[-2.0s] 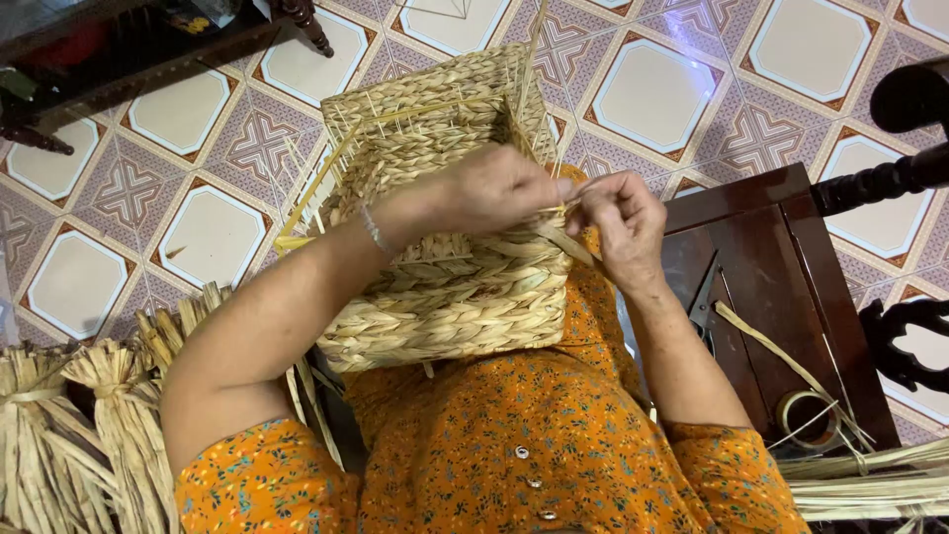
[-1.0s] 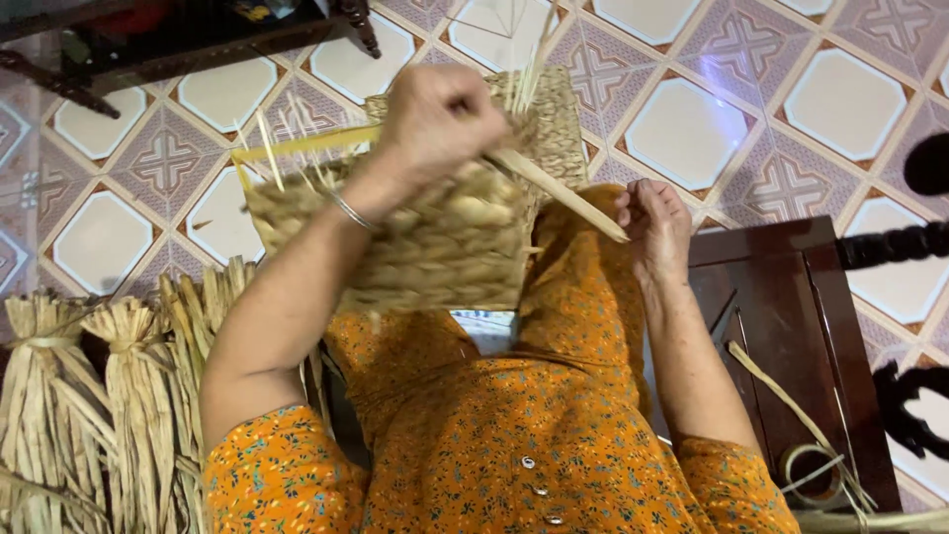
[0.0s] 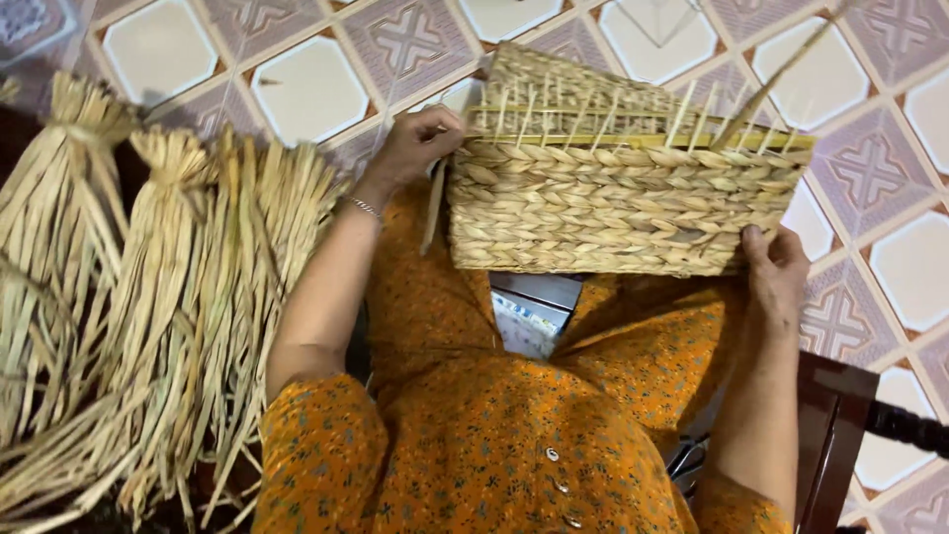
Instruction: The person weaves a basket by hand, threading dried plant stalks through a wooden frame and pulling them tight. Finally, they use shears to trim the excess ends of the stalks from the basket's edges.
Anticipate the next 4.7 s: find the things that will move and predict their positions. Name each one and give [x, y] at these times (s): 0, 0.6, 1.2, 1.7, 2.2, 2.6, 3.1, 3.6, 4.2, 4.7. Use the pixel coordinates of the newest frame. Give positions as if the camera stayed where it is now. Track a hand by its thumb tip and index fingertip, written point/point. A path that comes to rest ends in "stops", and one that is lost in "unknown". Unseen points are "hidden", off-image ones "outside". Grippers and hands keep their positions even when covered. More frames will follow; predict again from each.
woven rectangular basket: [620, 200] [593, 193] [588, 199] [581, 195] [579, 195] [578, 191] [580, 190] [579, 186] [620, 176] [620, 181]
dried plant stalk: hidden hidden hidden hidden [265, 226] [279, 253] [295, 282] [355, 238] [612, 221] [525, 249]
left hand: [464, 136]/[461, 139] [458, 136]/[458, 144] [473, 125]/[478, 129] [287, 251]/[278, 247] [268, 252]/[273, 254] [288, 269]/[286, 254] [291, 237]/[294, 237] [378, 207]/[385, 206] [486, 134]/[502, 117] [492, 162]/[498, 137]
right hand: [750, 229]/[758, 221] [586, 182]/[585, 167] [481, 142]/[484, 148] [480, 141]/[482, 143] [481, 145]/[482, 143] [487, 136]/[490, 139] [486, 139]/[486, 136] [484, 140]/[480, 133] [722, 40]/[700, 65] [521, 131]/[522, 124]

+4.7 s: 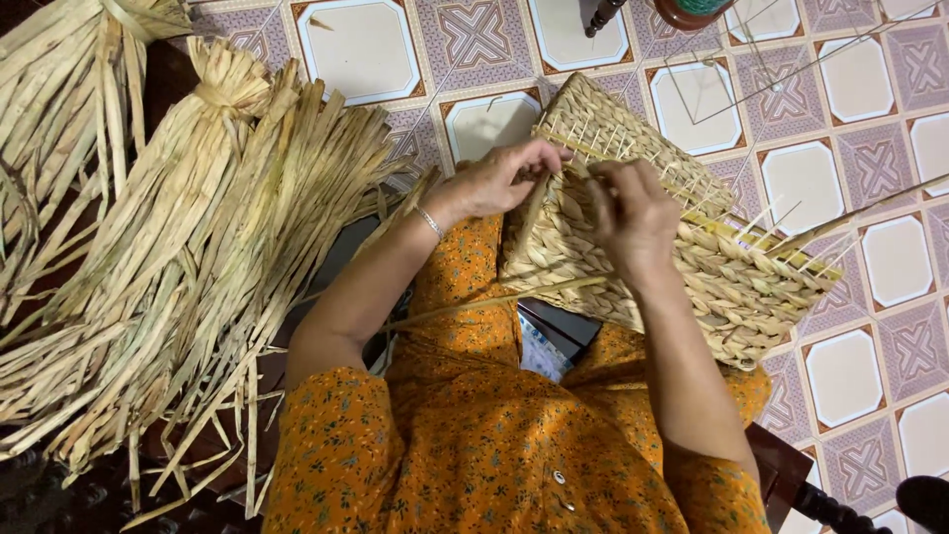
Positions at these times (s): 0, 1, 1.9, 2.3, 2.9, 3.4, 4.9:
dried plant stalk: [556, 288] [534, 287] [540, 285] [549, 282] [545, 281] [627, 325] [617, 329]
left hand: [542, 189]/[559, 170] [576, 175]/[585, 176] [589, 197]/[601, 187] [583, 186]/[586, 190] [582, 161]/[615, 156] [587, 216]/[612, 206] [586, 201]/[617, 197]
right hand: [591, 177]/[595, 172] [604, 190]/[600, 186] [609, 196]/[612, 191] [623, 197]/[649, 207] [595, 238]/[629, 239] [662, 203]/[660, 197] [631, 213]/[637, 217]

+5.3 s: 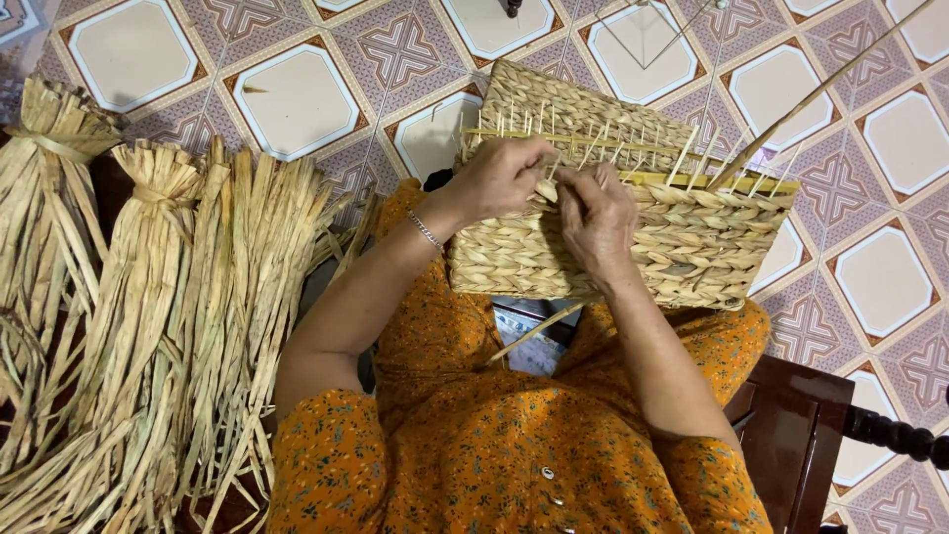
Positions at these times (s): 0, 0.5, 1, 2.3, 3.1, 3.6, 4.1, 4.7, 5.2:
woven rectangular basket: [614, 218] [621, 213] [618, 217] [595, 209] [595, 206] [614, 215] [626, 208] stops
dried plant stalk: [578, 307] [574, 301] [577, 304] [575, 285] [559, 298] [608, 279] [606, 265] [601, 279] [607, 277]
dried plant stalk: hidden hidden hidden [275, 264] [358, 241] [666, 185] [785, 215] [734, 162] [738, 182]
left hand: [537, 168]/[551, 164] [546, 175]/[549, 173] [544, 177]/[539, 179] [291, 229]/[283, 227] [380, 225]/[385, 223] [545, 169]/[544, 142] [556, 160]/[561, 160] [544, 171]/[535, 182] [548, 132]/[569, 112]
right hand: [562, 184]/[559, 177] [565, 201]/[555, 187] [556, 171]/[568, 176] [553, 156]/[557, 156] [561, 160]/[566, 153] [793, 140]/[765, 124] [904, 122]/[916, 110] [569, 160]/[580, 160] [578, 180]/[591, 167]

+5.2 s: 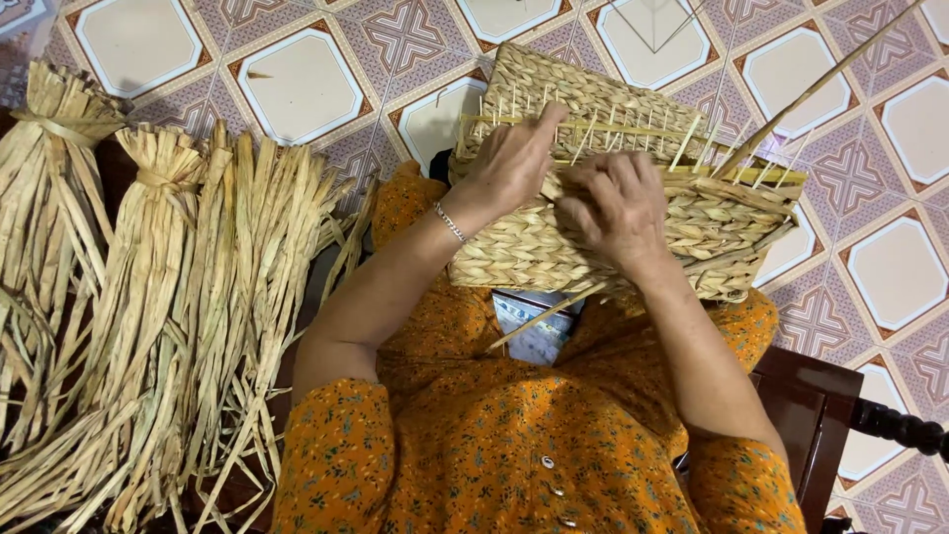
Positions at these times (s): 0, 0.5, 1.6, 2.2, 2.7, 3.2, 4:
woven rectangular basket: [620, 212] [618, 212] [612, 217] [609, 215] [610, 217] [611, 213] [599, 217]
dried plant stalk: [593, 289] [613, 173] [616, 189] [617, 211] [634, 228] [625, 173] hidden
dried plant stalk: [727, 193] [732, 212] [607, 217] [744, 228] [665, 171] [739, 237] [635, 201]
left hand: [535, 138]/[556, 118] [543, 173]/[572, 164] [548, 149]/[566, 126] [558, 144]/[570, 154] [600, 210]/[567, 193] [573, 177]/[569, 179] [578, 172]/[597, 176]
right hand: [563, 190]/[575, 177] [617, 170]/[617, 169] [610, 199]/[626, 197] [639, 224]/[649, 213] [649, 155]/[660, 160] [611, 169]/[644, 167] [627, 206]/[642, 188]

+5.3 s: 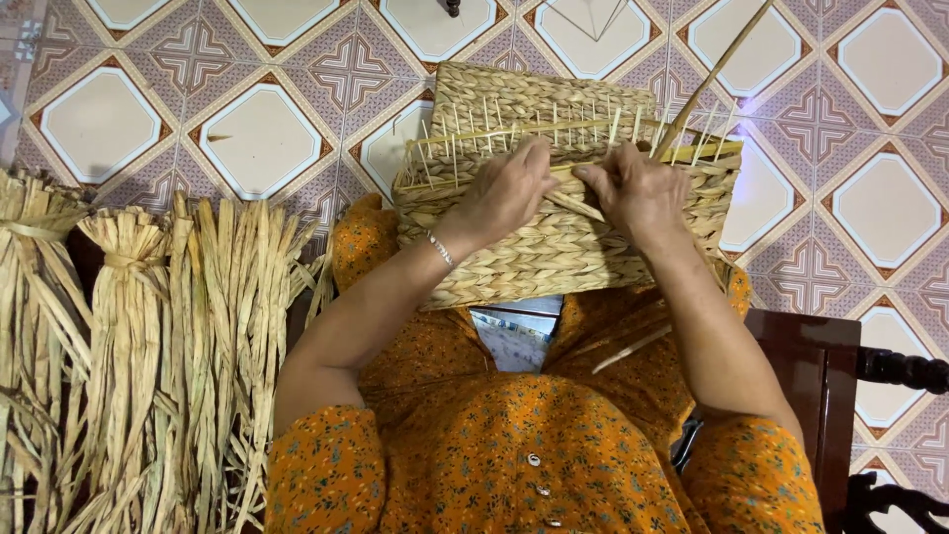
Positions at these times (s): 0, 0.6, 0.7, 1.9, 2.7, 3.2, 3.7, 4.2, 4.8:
woven rectangular basket: [566, 217] [556, 225] [554, 223] [563, 217] [557, 235] [559, 242] stops
dried plant stalk: [593, 212] [657, 207] [652, 204] [661, 209] [548, 147] [568, 177] [564, 206] [540, 180] [482, 169]
left hand: [556, 178]/[538, 177] [544, 187]/[525, 167] [540, 182]/[515, 170] [547, 192]/[542, 182] [552, 166]/[526, 176] [543, 203]/[557, 207] [550, 196]/[554, 202] [521, 169]/[516, 169] [439, 111]/[429, 72]
right hand: [576, 175]/[610, 174] [679, 212]/[709, 199] [675, 231]/[694, 219] [756, 237]/[762, 238] [562, 223]/[553, 224] [560, 240]/[550, 220] [569, 233]/[572, 230] [576, 253]/[582, 248] [556, 239]/[566, 215]

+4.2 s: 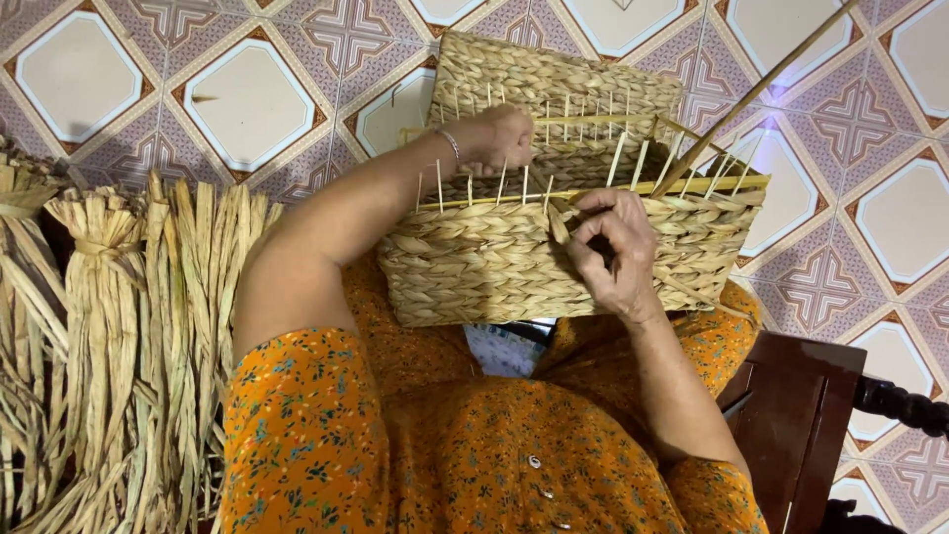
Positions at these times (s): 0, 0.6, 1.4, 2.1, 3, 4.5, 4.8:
woven rectangular basket: [566, 234] [561, 237] [569, 234] [566, 236] [561, 227] [538, 211] [553, 201]
dried plant stalk: [541, 171] [482, 159] [548, 95] [612, 98] [589, 172] [594, 213] [602, 197]
left hand: [522, 159]/[517, 159] [439, 99]/[429, 59] [561, 141]/[552, 146] [584, 178]/[553, 173] [589, 184]/[594, 174] [558, 178]/[563, 170] [423, 154]/[392, 116]
right hand: [578, 244]/[584, 239] [557, 230]/[568, 206] [564, 225]/[566, 207] [556, 224]/[559, 223] [554, 231]/[558, 228] [605, 147]/[594, 110] [601, 138]/[589, 80]

